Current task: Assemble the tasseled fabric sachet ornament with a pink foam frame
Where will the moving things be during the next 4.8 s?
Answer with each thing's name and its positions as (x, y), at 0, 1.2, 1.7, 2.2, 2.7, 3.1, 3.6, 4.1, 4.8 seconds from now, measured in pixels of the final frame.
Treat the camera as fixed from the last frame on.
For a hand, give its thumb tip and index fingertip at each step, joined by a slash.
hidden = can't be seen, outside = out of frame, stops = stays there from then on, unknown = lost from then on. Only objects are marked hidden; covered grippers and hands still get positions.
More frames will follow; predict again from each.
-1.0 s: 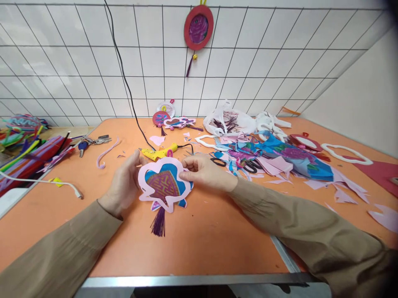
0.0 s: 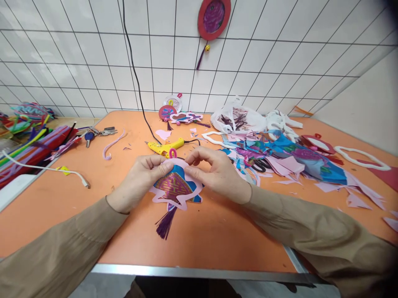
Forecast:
tasseled fabric sachet ornament with pink foam frame: (175, 184) (174, 182) (170, 179) (174, 175) (179, 174) (175, 177) (173, 176) (173, 179) (179, 182)
left hand: (178, 164)/(175, 172) (175, 158)/(171, 170) (170, 155)/(167, 166) (172, 156)/(172, 165) (174, 160)/(177, 163) (174, 156)/(178, 163) (172, 153)/(172, 168) (171, 152)/(170, 165) (177, 160)/(170, 176)
right hand: (183, 166)/(187, 168) (190, 155)/(192, 162) (185, 167)/(189, 165) (189, 161)/(195, 166) (190, 156)/(197, 156) (187, 159)/(188, 157) (186, 157)/(189, 159) (185, 159)/(191, 165) (183, 162)/(189, 168)

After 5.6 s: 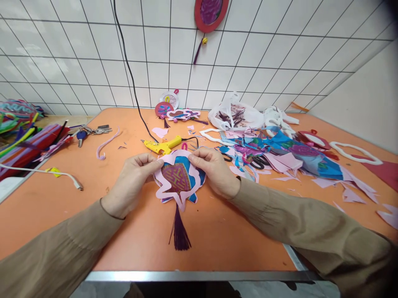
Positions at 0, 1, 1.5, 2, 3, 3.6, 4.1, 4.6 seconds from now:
tasseled fabric sachet ornament with pink foam frame: (178, 178) (188, 191) (187, 188) (185, 188) (176, 188) (180, 188) (179, 186) (183, 191)
left hand: (168, 160)/(161, 171) (178, 177)/(170, 185) (182, 181)/(180, 198) (184, 176)/(177, 185) (179, 174)/(175, 184) (182, 179)/(178, 185) (168, 155)/(171, 162) (173, 168)/(166, 182)
right hand: (185, 155)/(190, 164) (186, 165)/(186, 167) (186, 163)/(187, 165) (185, 162)/(185, 161) (194, 173)/(193, 179) (188, 161)/(179, 158) (185, 168)/(186, 172) (185, 168)/(188, 174)

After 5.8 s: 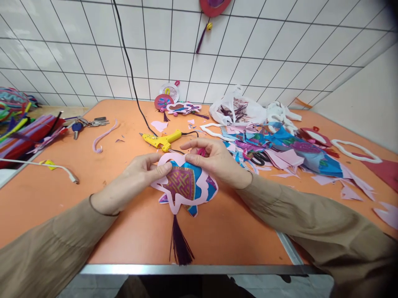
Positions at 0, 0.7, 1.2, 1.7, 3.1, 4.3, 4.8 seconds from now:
tasseled fabric sachet ornament with pink foam frame: (183, 182) (163, 161) (165, 158) (175, 156) (186, 169) (187, 171) (186, 176)
left hand: (178, 164)/(177, 170) (159, 151)/(164, 158) (154, 145)/(167, 146) (151, 140)/(171, 143) (182, 151)/(181, 161) (186, 154)/(184, 159) (185, 149)/(183, 163)
right hand: (182, 156)/(179, 150) (183, 152)/(183, 154) (181, 157)/(185, 159) (187, 145)/(191, 152) (192, 154)/(197, 159) (185, 153)/(191, 159) (183, 157)/(189, 162)

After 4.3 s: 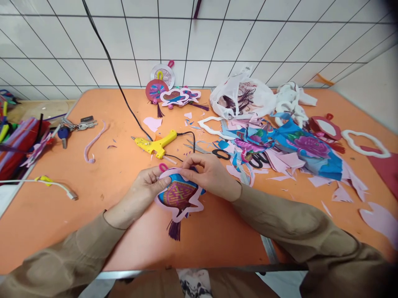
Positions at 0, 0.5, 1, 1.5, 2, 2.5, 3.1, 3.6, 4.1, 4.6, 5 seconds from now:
tasseled fabric sachet ornament with pink foam frame: (180, 193) (178, 197) (175, 194) (171, 186) (174, 187) (176, 187) (177, 180) (175, 185) (177, 191) (177, 195) (178, 195)
left hand: (178, 178)/(177, 179) (176, 172)/(176, 181) (175, 170)/(170, 178) (166, 164)/(164, 171) (168, 165)/(167, 173) (166, 164)/(166, 173) (169, 169)/(174, 176) (173, 174)/(175, 176) (180, 181)/(181, 183) (179, 183)/(180, 185) (180, 185)/(181, 185)
right hand: (178, 170)/(184, 175) (176, 173)/(182, 177) (181, 171)/(179, 169) (185, 167)/(191, 170) (182, 166)/(188, 170) (181, 164)/(189, 165) (187, 158)/(189, 153) (182, 164)/(182, 158) (176, 168)/(181, 172) (175, 170)/(181, 175) (174, 171)/(180, 173)

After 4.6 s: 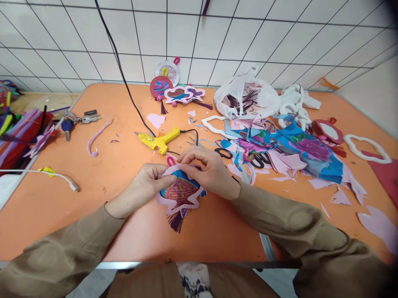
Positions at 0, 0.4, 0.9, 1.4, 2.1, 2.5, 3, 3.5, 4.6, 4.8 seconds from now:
tasseled fabric sachet ornament with pink foam frame: (180, 190) (180, 190) (180, 178) (182, 180) (180, 182) (181, 184) (180, 189) (178, 193) stops
left hand: (182, 179)/(183, 181) (183, 179)/(183, 180) (172, 162)/(166, 169) (173, 165)/(166, 173) (172, 168)/(162, 175) (172, 172)/(167, 161) (172, 180)/(171, 174) (168, 183)/(170, 179) (178, 176)/(172, 183) (178, 177)/(172, 183)
right hand: (179, 165)/(184, 170) (177, 166)/(183, 169) (183, 155)/(189, 160) (183, 155)/(189, 159) (182, 157)/(188, 161) (181, 159)/(187, 163) (178, 164)/(184, 168) (177, 168)/(183, 171) stops

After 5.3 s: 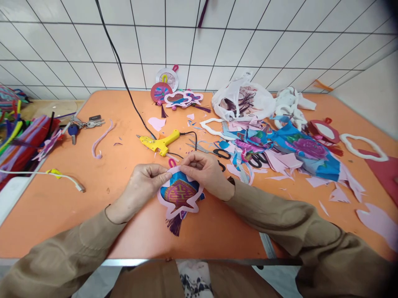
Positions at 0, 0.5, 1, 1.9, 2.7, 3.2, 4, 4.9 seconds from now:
tasseled fabric sachet ornament with pink foam frame: (180, 190) (182, 190) (181, 187) (173, 187) (172, 182) (168, 180) (161, 176) (167, 176)
left hand: (178, 173)/(173, 181) (179, 180)/(167, 189) (177, 180)/(168, 184) (172, 169)/(165, 179) (165, 167)/(160, 176) (163, 164)/(155, 175) (155, 157)/(155, 167) (160, 161)/(158, 171)
right hand: (177, 168)/(184, 169) (177, 168)/(184, 164) (179, 163)/(186, 161) (183, 161)/(185, 161) (182, 164)/(184, 161) (182, 164)/(182, 162) (181, 166)/(186, 169) (185, 166)/(189, 173)

